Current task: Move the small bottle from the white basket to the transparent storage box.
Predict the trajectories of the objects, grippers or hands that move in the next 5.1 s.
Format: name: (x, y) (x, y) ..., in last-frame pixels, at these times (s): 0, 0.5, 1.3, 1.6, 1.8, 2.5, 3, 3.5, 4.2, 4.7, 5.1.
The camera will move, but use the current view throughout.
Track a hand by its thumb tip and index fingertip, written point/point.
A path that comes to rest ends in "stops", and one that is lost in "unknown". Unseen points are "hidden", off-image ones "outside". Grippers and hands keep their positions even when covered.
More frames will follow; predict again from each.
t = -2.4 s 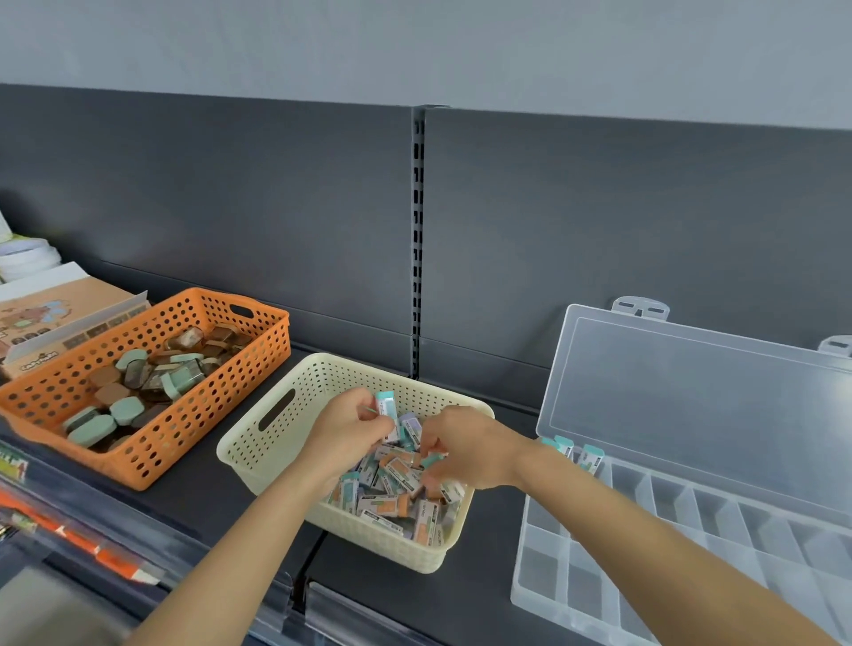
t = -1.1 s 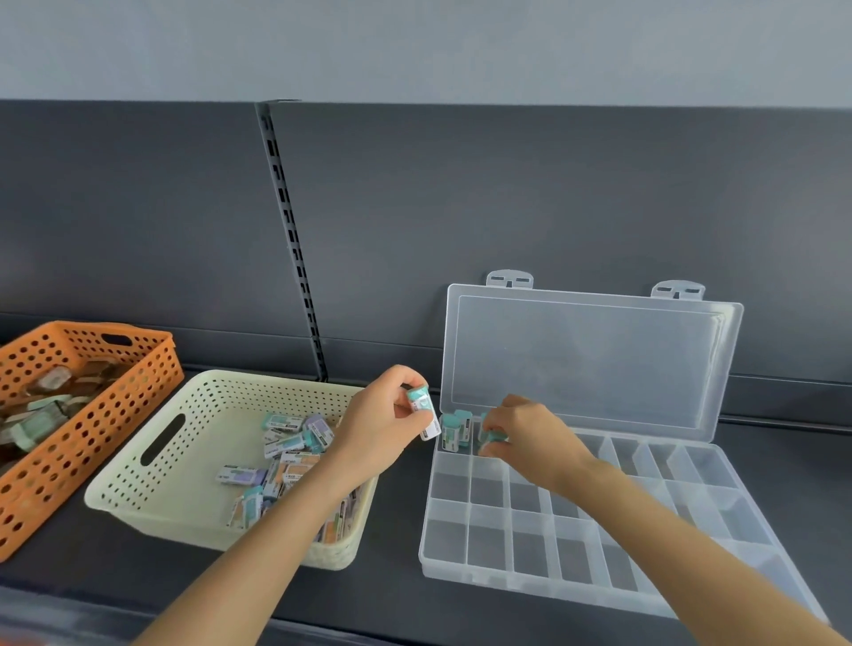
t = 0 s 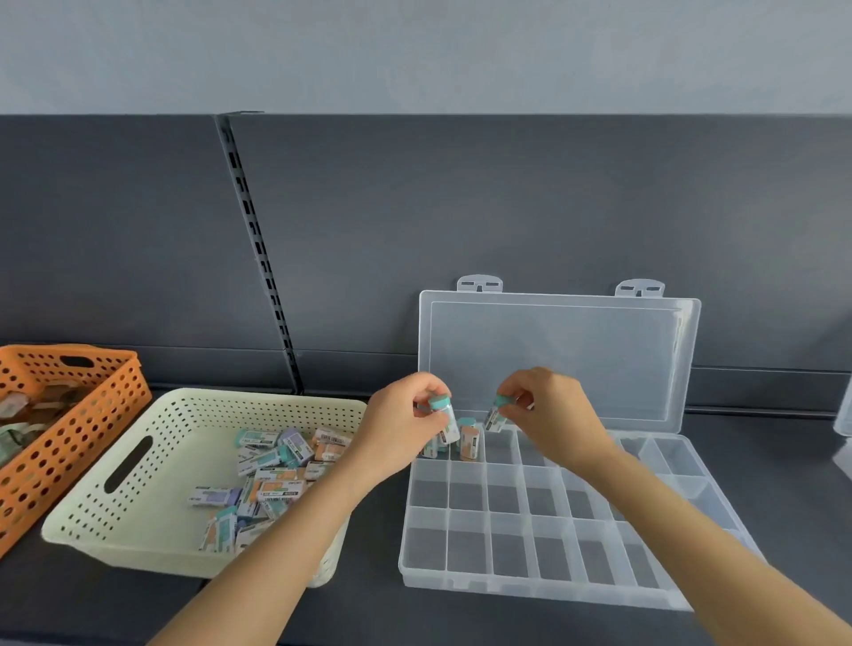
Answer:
small teal bottle: (446, 420) (501, 431) (493, 432) stops
small teal bottle: (498, 414) (536, 434) stops
small orange bottle: hidden hidden hidden hidden hidden (268, 469) (385, 413) (503, 438) (501, 445) stops
small purple bottle: hidden hidden hidden hidden hidden hidden (434, 397) (556, 423) (541, 445) stops
left hand: (441, 414)/(449, 400) (495, 419)/(505, 414) (390, 410)/(395, 382) (305, 446)/(310, 409) (271, 492)/(272, 444) (265, 471)/(264, 462) (379, 406)/(371, 401) (503, 412)/(508, 415) (508, 430)/(502, 415) (401, 415)/(391, 368) (275, 473)/(270, 428)
right hand: (507, 405)/(501, 399) (544, 418)/(537, 418) (428, 406)/(420, 387) (352, 423)/(344, 405) (323, 446)/(320, 446) (329, 436)/(326, 453) (448, 379)/(432, 382) (558, 419)/(544, 420) (538, 436)/(537, 420) (433, 406)/(428, 374) (319, 447)/(323, 436)

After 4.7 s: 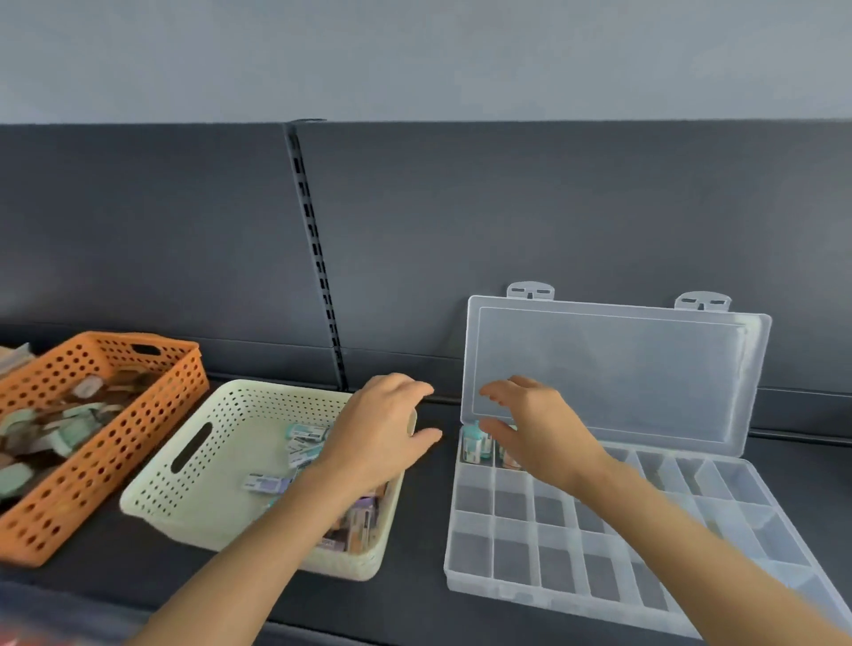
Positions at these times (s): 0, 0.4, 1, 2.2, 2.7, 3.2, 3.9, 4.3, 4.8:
orange and teal bottle pair: hidden hidden hidden (300, 444) (395, 406) (554, 404) (639, 439) (620, 465) (620, 463)
teal and orange bottle pair: hidden hidden hidden (342, 437) (453, 401) (621, 416) (681, 450) (698, 458) (684, 461)
left hand: (445, 418)/(436, 372) (321, 468)/(316, 423) (335, 475)/(321, 453) (310, 442)/(310, 428) (404, 399)/(405, 388) (561, 402)/(568, 387) (652, 441)/(644, 434) (625, 441)/(627, 440) (622, 445)/(632, 435)
right hand: (477, 411)/(472, 379) (364, 445)/(367, 435) (357, 477)/(360, 461) (337, 451)/(333, 427) (447, 389)/(449, 377) (608, 413)/(610, 397) (667, 442)/(668, 429) (686, 446)/(684, 431) (673, 451)/(672, 432)

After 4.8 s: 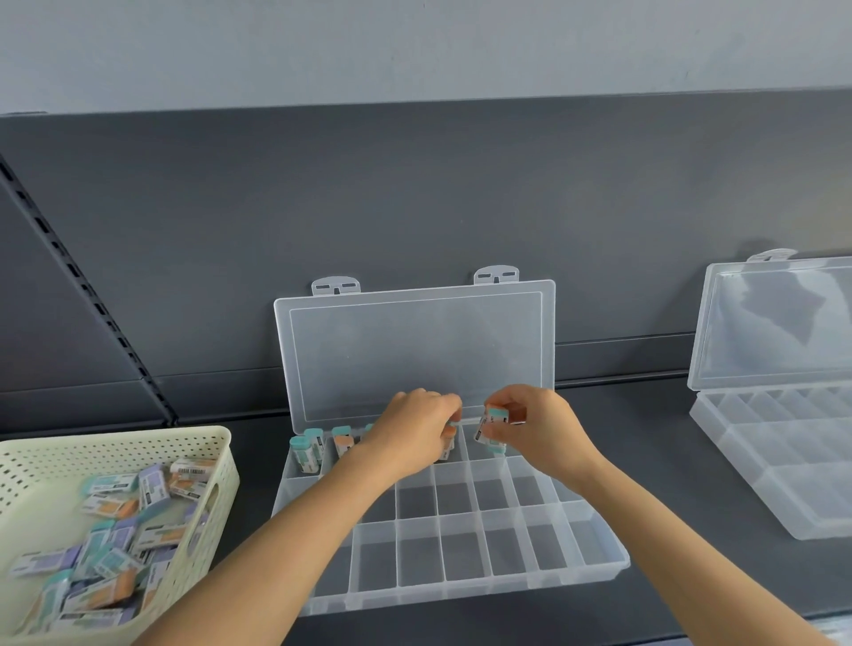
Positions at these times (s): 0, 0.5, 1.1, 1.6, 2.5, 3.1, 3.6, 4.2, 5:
teal and orange bottle pair: (494, 429) (482, 434) (479, 439) (470, 435) stops
teal and orange bottle pair: hidden hidden hidden hidden hidden hidden (40, 583) (39, 566) (71, 543)
left hand: (447, 424)/(457, 412) (447, 426)/(449, 413) (426, 427)/(433, 405) (425, 426)/(426, 396) (139, 512)/(139, 453) (73, 591)/(85, 552) (57, 567)/(51, 547) (59, 551)/(50, 535) (84, 524)/(84, 510)
right hand: (486, 421)/(487, 402) (474, 427)/(475, 414) (479, 426)/(475, 419) (472, 429)/(469, 407) (180, 468)/(180, 432) (174, 530)/(171, 530) (102, 554)/(118, 547) (100, 565)/(104, 553) (142, 476)/(137, 472)

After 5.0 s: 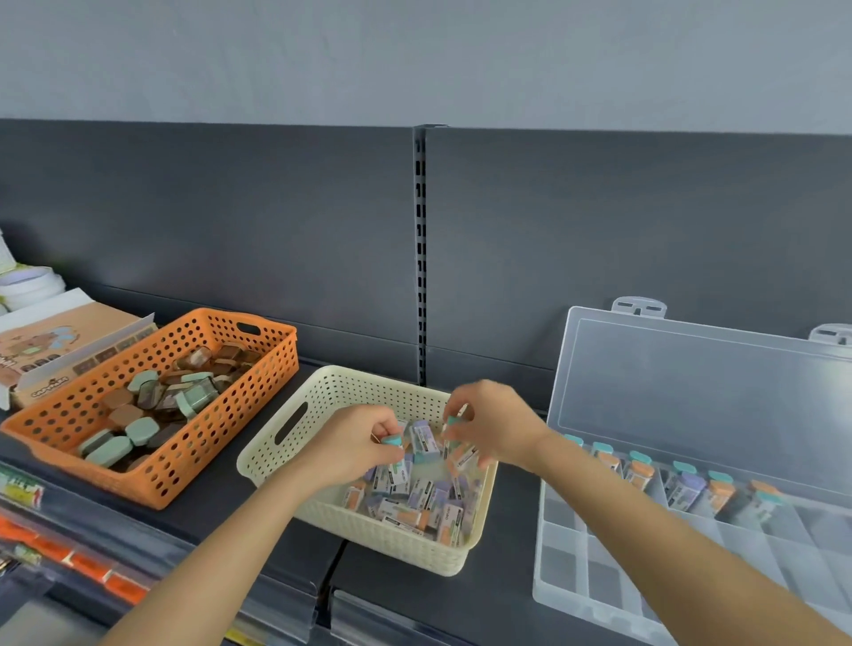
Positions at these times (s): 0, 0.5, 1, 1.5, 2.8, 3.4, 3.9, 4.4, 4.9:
teal and orange bottle pair: (395, 462) (451, 518) (452, 513) (471, 459) (848, 509) (817, 526) (815, 527) (815, 524) (813, 519)
orange and teal bottle pair: (457, 437) (502, 433) (523, 447) (547, 454) outside outside outside outside outside
left hand: (404, 451)/(406, 440) (464, 526)/(462, 500) (460, 537)/(461, 496) (479, 470)/(479, 440) (849, 509)/outside (809, 507)/(820, 492) (827, 513)/(821, 493) (825, 509)/(823, 486) (828, 512)/(823, 471)
right hand: (451, 429)/(445, 424) (503, 415)/(499, 409) (519, 431)/(515, 421) (548, 435)/(538, 420) outside outside outside/(851, 514) outside/(844, 503) outside

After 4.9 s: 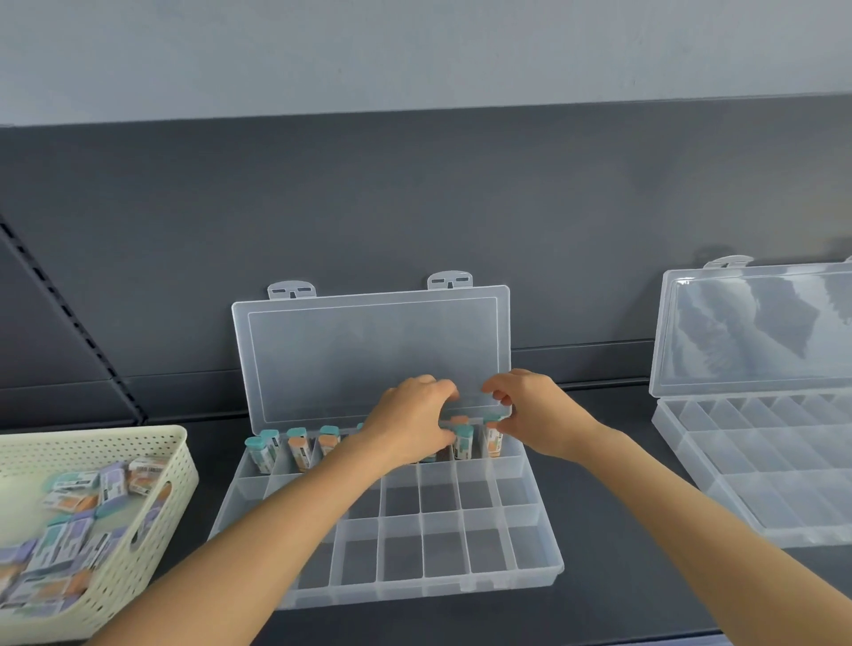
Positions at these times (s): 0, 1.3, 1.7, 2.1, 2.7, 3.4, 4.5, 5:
pair of orange bottles: hidden hidden hidden hidden hidden (122, 454) (228, 438) (260, 436)
small purple bottle: hidden hidden hidden hidden hidden hidden (29, 515) (85, 465)
small teal bottle: hidden hidden hidden hidden hidden hidden (87, 527) (182, 471)
left hand: (455, 428)/(458, 394) (35, 519)/(59, 469) (67, 499)/(74, 483) (74, 508)/(82, 481) (66, 506)/(64, 493) (126, 472)/(100, 478) (118, 508)/(94, 495) (205, 439)/(189, 438)
right hand: (494, 421)/(480, 384) (90, 480)/(108, 449) (136, 475)/(135, 477) (144, 478)/(143, 471) (140, 478)/(135, 466) (114, 460)/(126, 447) (220, 438)/(230, 428) (246, 443)/(259, 428)

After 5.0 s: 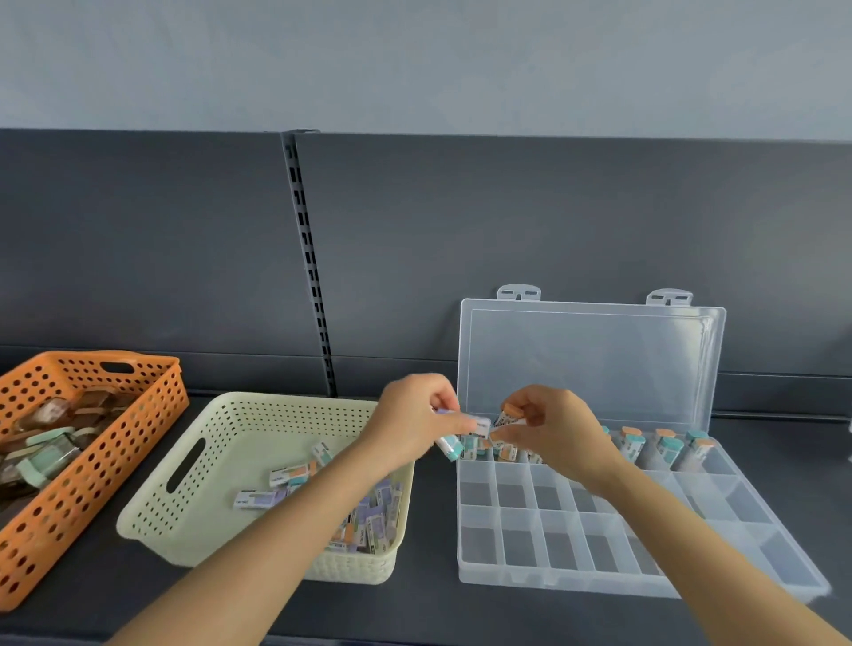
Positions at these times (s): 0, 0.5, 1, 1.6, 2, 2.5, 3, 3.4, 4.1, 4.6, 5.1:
pair of orange bottles: (506, 424) (520, 444) (522, 456) (515, 462) (522, 463) (523, 459) (518, 476) (512, 485) (507, 478) stops
small purple bottle: (470, 425) (485, 466) (477, 478) (473, 465) stops
small teal bottle: (449, 445) (445, 515) (445, 515) (448, 516) (435, 487) (476, 478) stops
left hand: (478, 418)/(457, 416) (488, 448)/(489, 442) (491, 461)/(486, 445) (460, 534)/(428, 489) (443, 477)/(442, 472) (479, 468)/(487, 457) (478, 463)/(478, 439) (424, 438)/(444, 417) (419, 429)/(421, 408) (301, 463)/(305, 445) (266, 493)/(279, 456)
right hand: (494, 428)/(502, 416) (522, 449)/(531, 440) (519, 458)/(522, 442) (514, 457)/(517, 447) (519, 460)/(518, 439) (518, 461)/(518, 436) (519, 468)/(515, 461) (506, 471)/(499, 450) (488, 454)/(480, 426) (367, 452)/(356, 424) (338, 443)/(325, 432)

